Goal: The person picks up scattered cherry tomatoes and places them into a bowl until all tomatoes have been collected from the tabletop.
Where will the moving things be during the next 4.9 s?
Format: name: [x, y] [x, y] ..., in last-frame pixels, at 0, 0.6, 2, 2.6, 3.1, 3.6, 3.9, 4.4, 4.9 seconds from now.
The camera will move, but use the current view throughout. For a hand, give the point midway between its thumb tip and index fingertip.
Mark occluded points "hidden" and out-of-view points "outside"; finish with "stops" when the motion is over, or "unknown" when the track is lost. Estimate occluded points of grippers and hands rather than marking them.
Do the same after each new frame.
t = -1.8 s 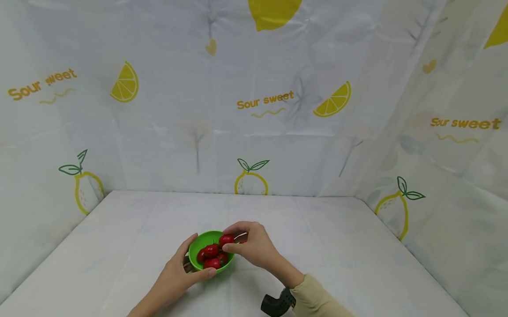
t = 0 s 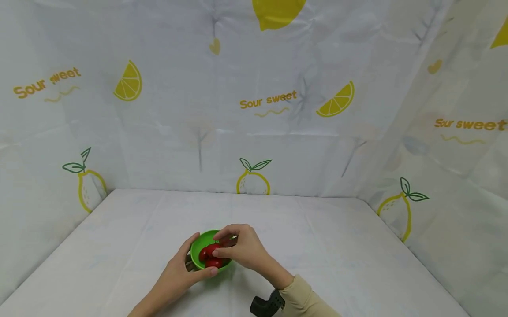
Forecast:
red cherry tomato: hidden hidden [247, 244] [247, 244] [247, 244] [248, 243] [249, 235] [239, 232] [232, 240]
right hand: [219, 247] [219, 243] [255, 239] [252, 244] [250, 247] [250, 246] [251, 237] [241, 234] [234, 242]

